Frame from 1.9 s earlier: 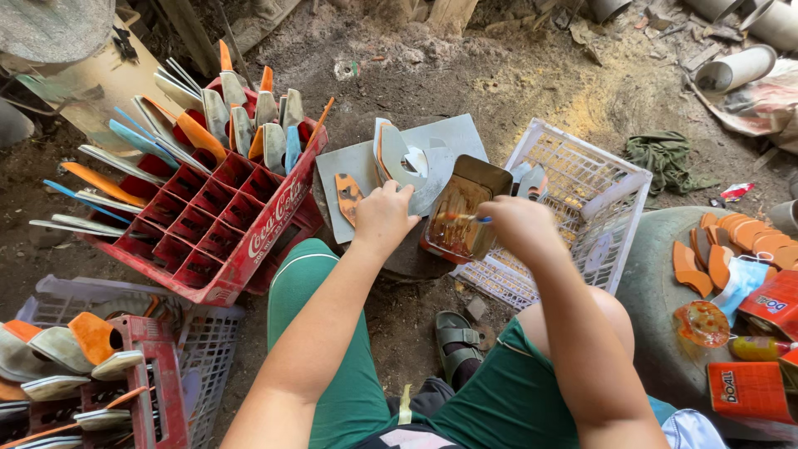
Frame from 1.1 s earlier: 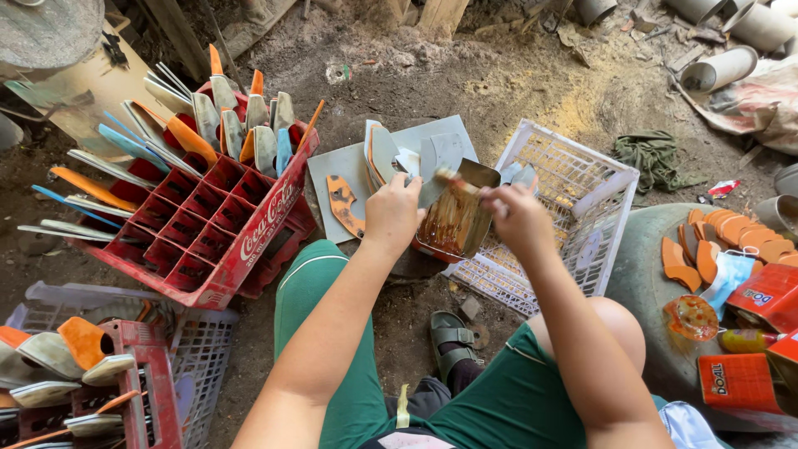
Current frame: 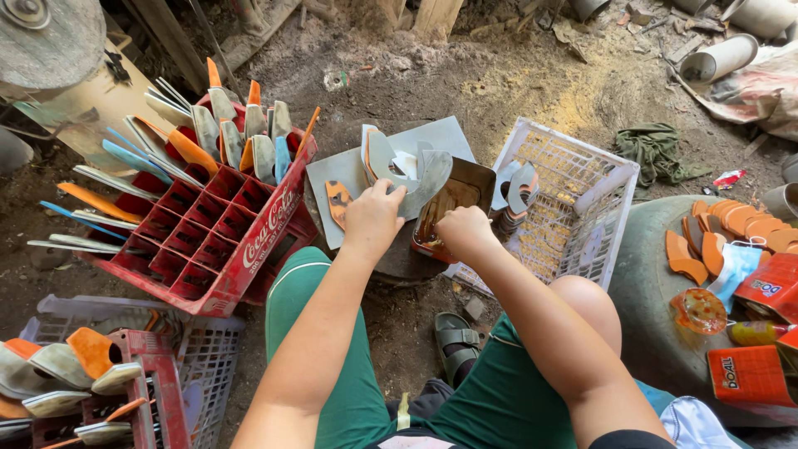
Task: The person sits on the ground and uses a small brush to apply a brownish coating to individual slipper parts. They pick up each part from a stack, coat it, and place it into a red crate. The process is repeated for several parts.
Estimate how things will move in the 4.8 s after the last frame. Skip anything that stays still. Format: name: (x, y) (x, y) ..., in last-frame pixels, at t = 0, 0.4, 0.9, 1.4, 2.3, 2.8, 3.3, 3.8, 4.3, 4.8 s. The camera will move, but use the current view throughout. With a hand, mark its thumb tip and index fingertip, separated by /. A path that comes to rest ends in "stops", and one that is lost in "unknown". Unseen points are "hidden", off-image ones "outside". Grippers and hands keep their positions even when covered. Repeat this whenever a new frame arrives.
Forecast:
small glue brush with blue handle: (436, 239) (490, 189) (488, 178) (482, 179) (487, 175) (486, 179) (479, 184) (481, 172) (434, 239) (509, 179)
grey curved slipper part: (428, 178) (428, 175) (434, 171) (449, 188) (452, 192) (442, 184) (430, 176) (431, 179) (407, 186) (405, 178)
left hand: (400, 221)/(404, 190) (404, 220)/(406, 187) (410, 215)/(411, 181) (410, 221)/(421, 191) (407, 224)/(420, 195) (403, 219)/(414, 190) (401, 217)/(405, 188) (404, 221)/(409, 189) (390, 198)/(413, 184) (384, 189)/(417, 189)
right hand: (455, 236)/(453, 234) (502, 201)/(503, 190) (492, 199)/(489, 196) (491, 195)/(487, 192) (494, 189)/(495, 181) (489, 194)/(489, 188) (482, 199)/(484, 193) (489, 181)/(491, 175) (455, 245)/(453, 241) (523, 198)/(518, 188)

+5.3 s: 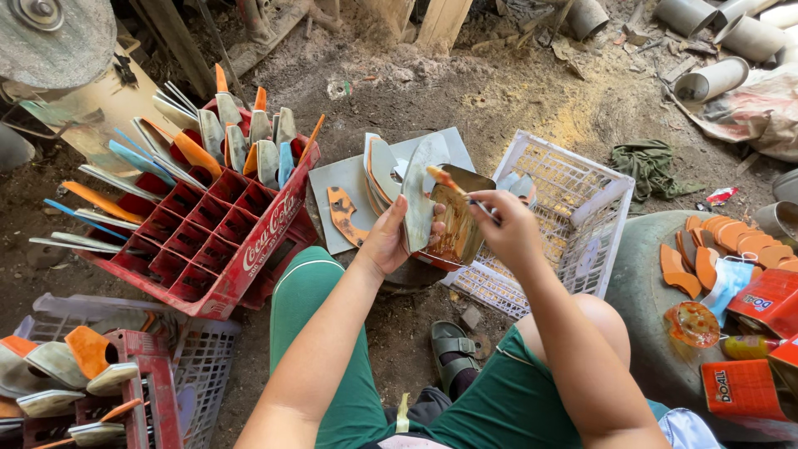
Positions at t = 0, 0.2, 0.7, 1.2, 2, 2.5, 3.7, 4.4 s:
small glue brush with blue handle: (464, 195) (474, 178) (445, 186) (451, 184) (461, 176) (461, 172) (446, 192) (455, 177)
grey curved slipper part: (418, 187) (422, 193) (416, 188) (407, 190) (400, 181) (407, 189) stops
left hand: (398, 196)/(426, 196) (402, 198)/(429, 198) (397, 194)/(426, 194) (390, 197)/(416, 194) (378, 188)/(411, 187) (385, 192)/(418, 193) (382, 191)/(416, 196) (384, 193)/(412, 199)
right hand: (475, 208)/(475, 196) (467, 199)/(469, 191) (459, 201)/(458, 193) (462, 194)/(466, 187) (470, 189)/(474, 181) (464, 193)/(464, 185) (458, 203)/(457, 192) (462, 196)/(458, 186)

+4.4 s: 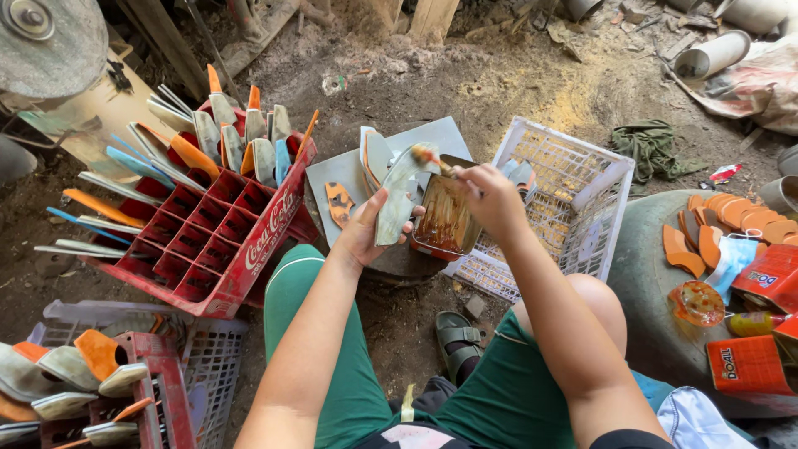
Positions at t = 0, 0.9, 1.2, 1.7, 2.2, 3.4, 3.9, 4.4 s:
small glue brush with blue handle: (449, 171) (424, 183) (447, 204) (451, 227) (445, 224) (457, 216) stops
grey curved slipper part: (399, 190) (379, 188) (343, 181) (189, 151) (179, 162) (205, 190) (207, 187) (200, 189)
left hand: (379, 190)/(407, 195) (358, 191)/(390, 195) (337, 200)/(347, 190) (180, 197)/(160, 157) (137, 161)/(151, 153) (190, 166)/(193, 164) (196, 178)/(196, 175) (202, 199)/(189, 176)
right hand: (457, 191)/(453, 181) (439, 196)/(437, 186) (456, 208)/(470, 193) (458, 214)/(456, 222) (451, 220)/(445, 218) (208, 180)/(211, 172) (222, 181)/(223, 177) (243, 183)/(244, 180)

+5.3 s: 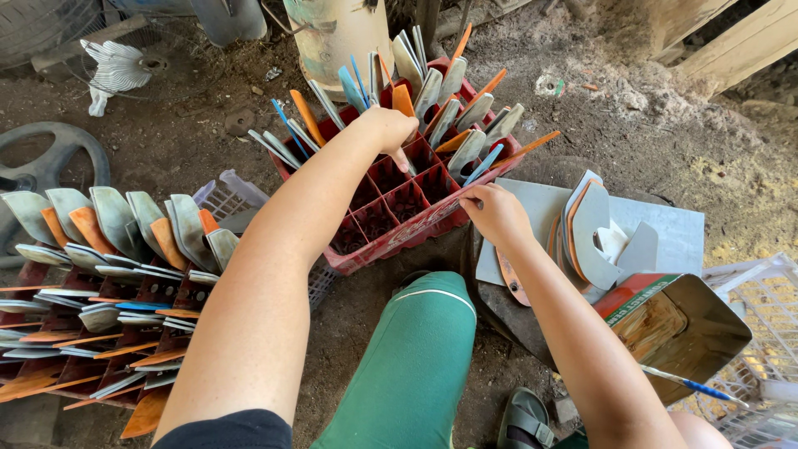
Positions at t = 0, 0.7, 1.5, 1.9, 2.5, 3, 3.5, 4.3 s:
small glue brush with blue handle: (688, 383) (688, 383) (688, 383) (688, 383) (688, 383) (653, 382) (641, 356) (694, 367)
grey curved slipper part: (401, 158) (397, 149) (394, 143) (395, 145) stops
orange curved slipper part with dark spots: (511, 278) (511, 278) (511, 278) (516, 254) (534, 331) (668, 374) (727, 379) outside
left hand: (403, 170)/(402, 139) (400, 147)/(393, 130) (399, 132)/(391, 131) (401, 102)/(398, 95) (535, 261)/(516, 229) (586, 320)/(592, 304) (608, 335)/(610, 310) (604, 329)/(625, 336)
right hand: (463, 201)/(464, 195) (471, 207)/(472, 203) (504, 233)/(511, 233) (498, 273)/(525, 262) (535, 264)/(521, 265) (671, 371)/(669, 366) (669, 360)/(665, 356) (705, 395)/(704, 379)

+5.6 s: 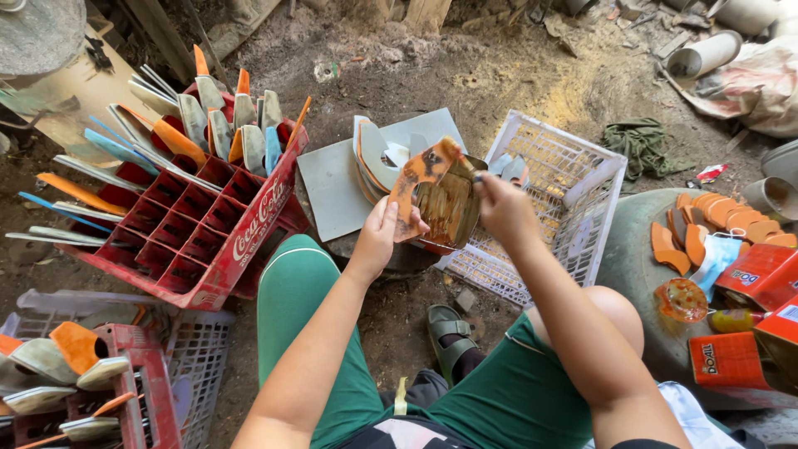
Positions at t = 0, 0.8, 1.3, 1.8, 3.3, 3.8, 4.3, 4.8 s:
small glue brush with blue handle: (475, 173) (475, 198) (468, 173) (471, 184) (439, 188) (458, 170) (431, 186) (436, 178)
orange curved slipper part with dark spots: (413, 178) (416, 180) (403, 178) (396, 170) (393, 174) (395, 172) (383, 165) (397, 172)
left hand: (390, 201)/(410, 202) (393, 205)/(409, 207) (375, 200)/(399, 202) (366, 194)/(388, 202) (365, 196)/(388, 203) (364, 195)/(386, 204) (358, 191)/(376, 200) (375, 198)/(389, 202)
right hand: (472, 193)/(471, 185) (487, 212)/(489, 208) (466, 186)/(471, 180) (478, 193)/(483, 187) (460, 196)/(454, 187) (464, 184)/(466, 171) (447, 199)/(446, 189) (441, 198)/(437, 186)

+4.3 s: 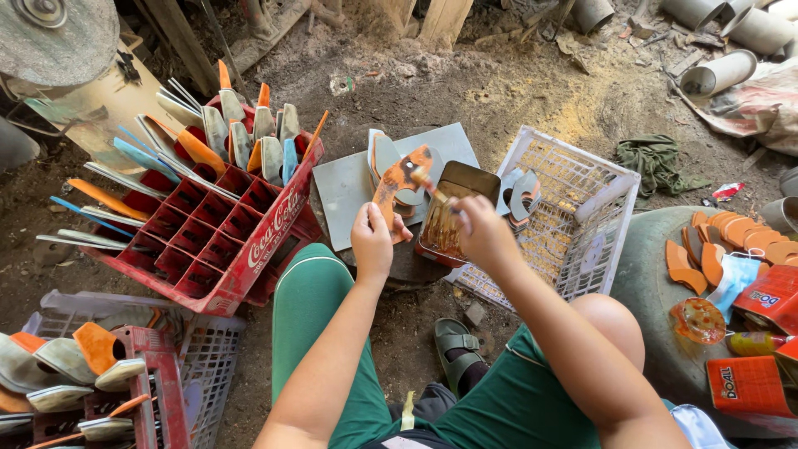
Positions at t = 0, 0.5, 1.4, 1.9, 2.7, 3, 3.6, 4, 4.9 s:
small glue brush with blue handle: (444, 200) (448, 191) (485, 217) (435, 246) (517, 200) (499, 192) (481, 190) (462, 206) (460, 238)
orange curved slipper part with dark spots: (397, 178) (410, 185) (402, 183) (409, 180) (442, 176) (447, 182) (452, 192) (453, 189) (434, 185)
left hand: (371, 203)/(389, 212) (388, 210)/(402, 215) (371, 204)/(395, 209) (389, 207)/(406, 202) (424, 222)/(422, 193) (426, 229)/(426, 200) (426, 233)/(429, 205) (428, 233)/(431, 204) (414, 230)/(413, 198)
right hand: (459, 213)/(458, 202) (453, 211)/(450, 199) (499, 226)/(493, 221) (458, 250)/(456, 245) (532, 221)/(529, 205) (504, 209)/(504, 198) (491, 207)/(489, 201) (485, 211)/(481, 199) (480, 245)/(481, 239)

